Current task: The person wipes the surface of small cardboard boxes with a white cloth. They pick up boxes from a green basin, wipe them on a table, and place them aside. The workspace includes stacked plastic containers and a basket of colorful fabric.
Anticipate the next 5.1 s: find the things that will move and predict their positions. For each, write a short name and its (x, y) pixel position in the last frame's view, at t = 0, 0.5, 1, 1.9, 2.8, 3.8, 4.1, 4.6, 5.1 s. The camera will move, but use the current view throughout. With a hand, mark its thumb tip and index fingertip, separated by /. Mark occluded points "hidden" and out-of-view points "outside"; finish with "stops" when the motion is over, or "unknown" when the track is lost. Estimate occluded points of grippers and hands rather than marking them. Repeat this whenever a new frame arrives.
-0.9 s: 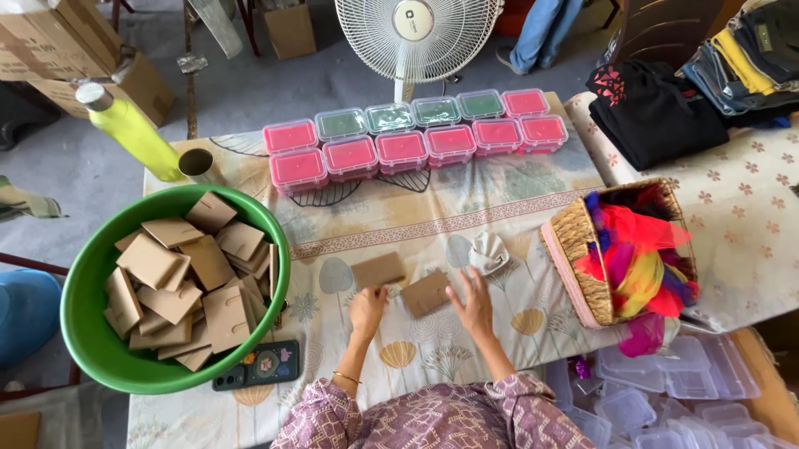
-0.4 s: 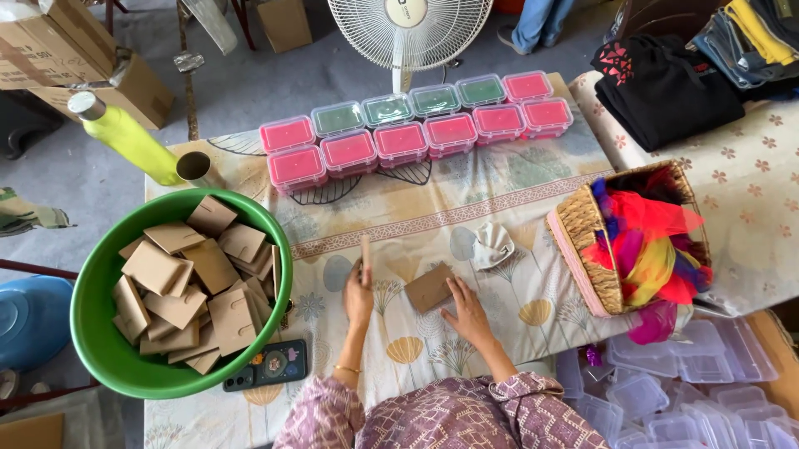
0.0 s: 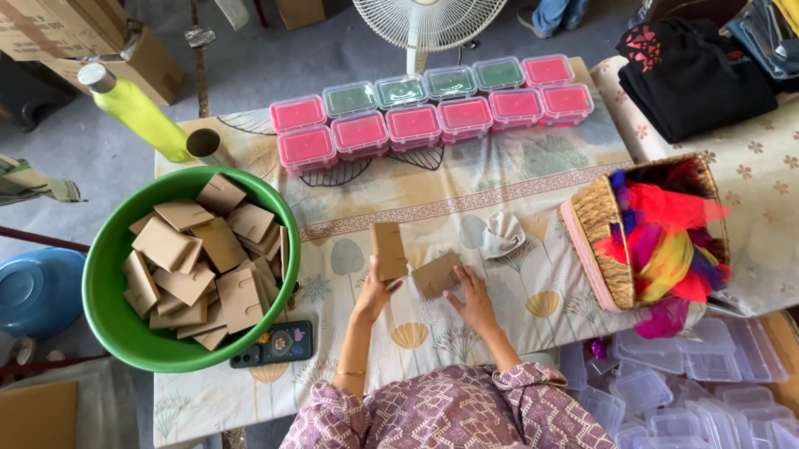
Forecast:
small brown cardboard box: (390, 251) (436, 273) (430, 263) (433, 271) (430, 262) stops
left hand: (368, 256)/(400, 257) (434, 296)/(423, 263) (427, 275)/(407, 264) (405, 284)/(409, 260) (404, 276)/(401, 264) (420, 281)/(399, 259) (454, 340)/(561, 375) unknown
right hand: (444, 294)/(459, 265) (466, 276)/(465, 264) (447, 274)/(444, 273) (446, 277)/(448, 254) (443, 266)/(448, 247) (449, 266)/(455, 252) (451, 272)/(457, 258) stops

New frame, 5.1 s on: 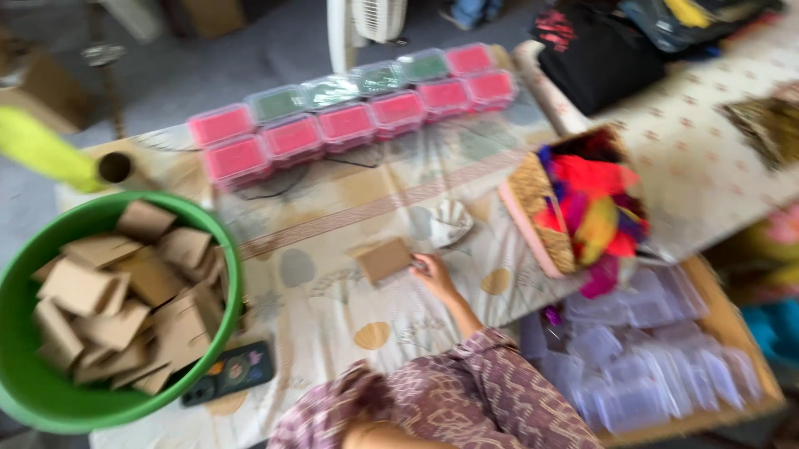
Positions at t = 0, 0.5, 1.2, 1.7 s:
left hand: outside/(458, 414) (387, 305)/(372, 286) (384, 313)/(363, 292) (386, 316)/(367, 294)

